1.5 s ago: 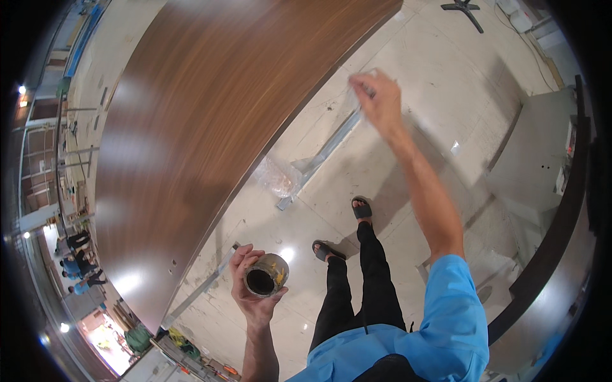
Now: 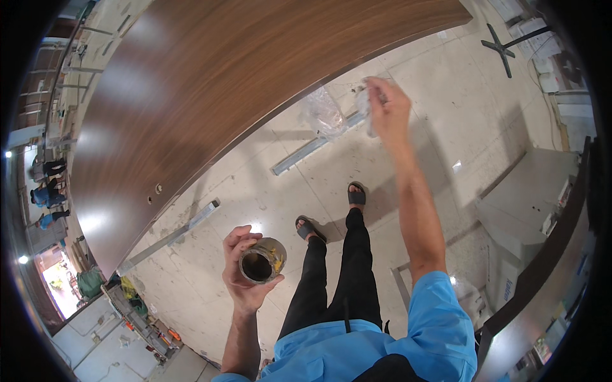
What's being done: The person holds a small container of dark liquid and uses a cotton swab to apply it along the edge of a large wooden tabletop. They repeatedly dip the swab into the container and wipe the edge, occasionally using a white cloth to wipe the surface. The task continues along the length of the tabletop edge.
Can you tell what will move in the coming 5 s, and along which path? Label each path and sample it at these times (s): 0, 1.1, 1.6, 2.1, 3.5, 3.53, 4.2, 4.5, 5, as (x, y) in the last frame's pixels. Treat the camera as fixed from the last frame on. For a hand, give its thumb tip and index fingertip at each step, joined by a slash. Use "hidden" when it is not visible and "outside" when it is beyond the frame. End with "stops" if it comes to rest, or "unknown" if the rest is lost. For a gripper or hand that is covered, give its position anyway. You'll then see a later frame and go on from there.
small paint-stained glass jar: (262, 261) (256, 261) (253, 265) hidden (249, 266) (248, 266) (250, 262) stops
thin swab-like brush: hidden hidden (330, 100) hidden (305, 116) (304, 117) (291, 121) (296, 122) (290, 125)
crumpled white cloth: (366, 107) (371, 102) (333, 118) (328, 123) (309, 144) (310, 145) (299, 148) (303, 143) (294, 156)
right hand: (369, 87)/(369, 81) (367, 86)/(366, 78) (342, 102)/(342, 96) (332, 111)/(333, 107) (317, 119)/(315, 114) (322, 116)/(321, 111) (304, 129)/(302, 124) stops

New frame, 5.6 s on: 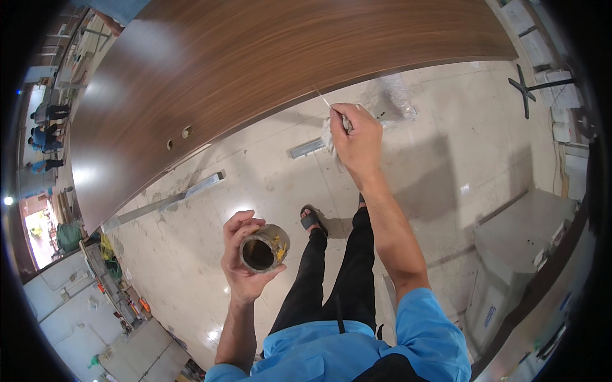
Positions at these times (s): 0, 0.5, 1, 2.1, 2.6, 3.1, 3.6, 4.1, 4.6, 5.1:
small paint-stained glass jar: (264, 248) (265, 246) (271, 247) (330, 266) (405, 288) (444, 297) (406, 287) (275, 376) (344, 358) (224, 314)
thin swab-like brush: (327, 103) hidden hidden (510, 74) (547, 77) (544, 56) (541, 37) hidden hidden hidden
crumpled white cloth: (330, 136) (367, 122) (398, 112) (500, 103) (534, 108) (545, 98) (534, 43) (173, 245) (556, 84) (398, 95)
left hand: (291, 269)/(257, 226) (291, 269)/(258, 219) (299, 273)/(263, 215) (359, 303)/(317, 213) (428, 331)/(390, 214) (459, 332)/(434, 216) (427, 326)/(406, 217) outside/(249, 311) (380, 379)/(343, 309) (263, 340)/(209, 283)
right hand: (338, 115)/(336, 110) (394, 98)/(393, 92) (431, 84)/(431, 78) (512, 85)/(512, 80) (556, 88)/(553, 84) (567, 92)/(565, 92) (543, 44)/(543, 46) (195, 258)/(190, 248) (566, 80)/(564, 83) (415, 54)/(409, 49)

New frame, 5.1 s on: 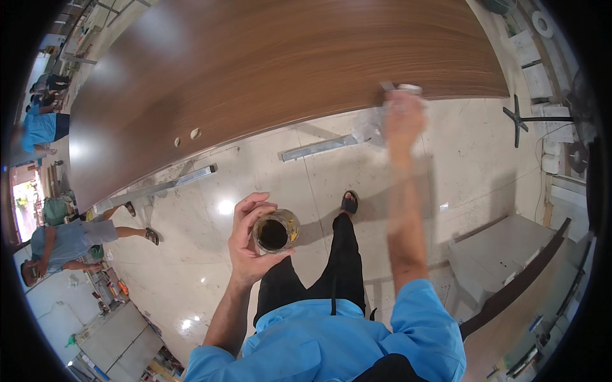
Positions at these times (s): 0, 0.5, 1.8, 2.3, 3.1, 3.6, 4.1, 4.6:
small paint-stained glass jar: (275, 231) (196, 278) (230, 218) (226, 223) (236, 233) (242, 236) (243, 241) (233, 246)
thin swab-like brush: hidden hidden (235, 224) (241, 226) (374, 111) (361, 115) (373, 112) (333, 117)
crumpled white cloth: (381, 119) (178, 153) (275, 67) stops
left hand: (296, 252)/(271, 208) (211, 293)/(190, 264) (241, 228)/(220, 206) (237, 232)/(215, 210) (250, 247)/(231, 218) (256, 249)/(239, 220) (257, 256)/(239, 226) (248, 259)/(228, 232)
right hand: (395, 97)/(392, 93) (180, 135)/(181, 132) (247, 228)/(243, 224) (250, 232)/(250, 228) (371, 120)/(373, 117) (362, 122)/(364, 119) (364, 121)/(365, 119) (334, 122)/(335, 119)

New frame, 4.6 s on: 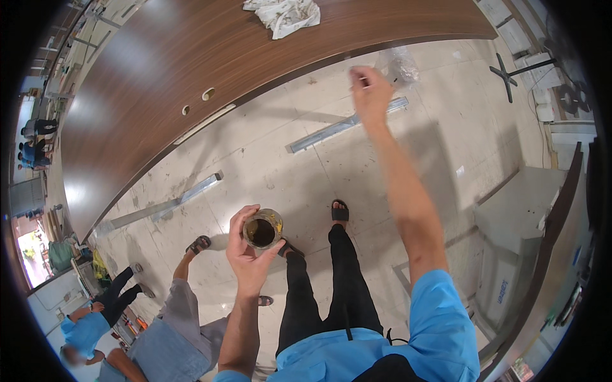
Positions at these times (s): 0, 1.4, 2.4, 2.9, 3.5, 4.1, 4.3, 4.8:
small paint-stained glass jar: (263, 229) (222, 251) (205, 270) (200, 266) (214, 256) (249, 241) (259, 237) (274, 230)
thin swab-like brush: (350, 67) (267, 101) (248, 117) (240, 113) (278, 95) (349, 67) (394, 55) (412, 49)
left hand: (286, 243)/(255, 211) (246, 263)/(212, 235) (223, 279)/(195, 252) (218, 274)/(190, 249) (235, 267)/(204, 241) (273, 254)/(240, 221) (284, 251)/(251, 217) (296, 244)/(269, 210)
right hand: (353, 71)/(352, 69) (280, 106)/(279, 101) (238, 131)/(238, 127) (241, 123)/(241, 119) (290, 98)/(289, 95) (364, 72)/(364, 69) (387, 62)/(388, 60) (414, 58)/(413, 56)

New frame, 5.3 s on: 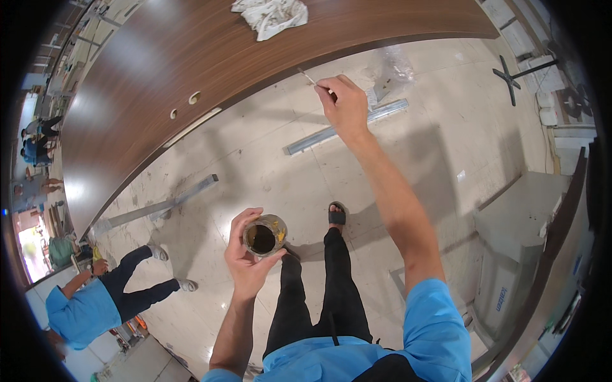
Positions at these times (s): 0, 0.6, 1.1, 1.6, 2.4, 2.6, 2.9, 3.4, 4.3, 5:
small paint-stained glass jar: (265, 235) (237, 248) (231, 254) (212, 260) (194, 266) (194, 261) (190, 261) (196, 257) (233, 238) (268, 219)
thin swab-like brush: (311, 80) (351, 61) (281, 88) (234, 113) (196, 134) (198, 139) (246, 112) (240, 112) (364, 60) (388, 55)
left hand: (287, 252)/(258, 215) (260, 262)/(229, 228) (253, 267)/(222, 236) (232, 273)/(202, 244) (210, 274)/(185, 250) (212, 272)/(183, 247) (208, 273)/(180, 247) (216, 268)/(188, 241) (256, 252)/(224, 216) (286, 235)/(260, 193)
right hand: (328, 83)/(329, 78) (349, 71)/(349, 69) (283, 95)/(283, 91) (235, 120)/(235, 116) (200, 141)/(201, 137) (202, 139)/(203, 135) (245, 121)/(247, 116) (246, 118)/(247, 114) (367, 67)/(366, 66) (397, 65)/(395, 63)

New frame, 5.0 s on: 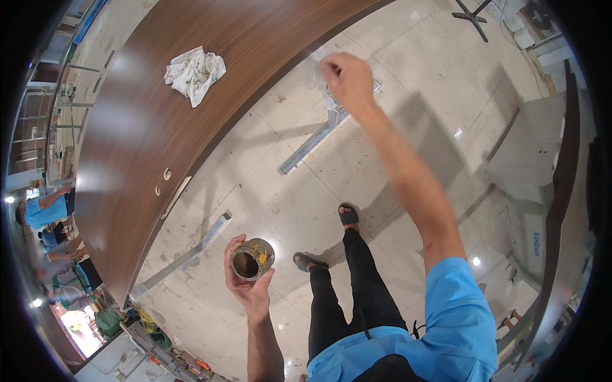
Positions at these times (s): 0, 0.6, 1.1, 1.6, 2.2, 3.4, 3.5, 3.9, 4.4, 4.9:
small paint-stained glass jar: (252, 260) (263, 257) (242, 282) (236, 293) (224, 347) (202, 337) (189, 335) (170, 327) (152, 314) (146, 319)
thin swab-like brush: (317, 61) (319, 60) (190, 57) (337, 27) (142, 332) (174, 308) (197, 331) (150, 291) (91, 212) (135, 331)
crumpled white cloth: (195, 74) (195, 74) (184, 78) (327, 20) (155, 334) (181, 311) (212, 333) (155, 243) (107, 222) (107, 222)
left hand: (272, 269)/(239, 241) (288, 265)/(252, 238) (264, 290)/(230, 266) (258, 301)/(225, 280) (237, 351)/(214, 337) (224, 343)/(188, 324) (205, 339)/(172, 323) (184, 331)/(160, 320) (161, 320)/(144, 309) (157, 325)/(137, 315)
right hand: (329, 66)/(327, 65) (318, 73)/(318, 70) (203, 82)/(200, 80) (336, 28)/(339, 25) (152, 327)/(149, 322) (179, 303)/(178, 302) (197, 327)/(198, 325) (149, 248)/(151, 247) (98, 219)/(98, 215) (136, 331)/(133, 331)

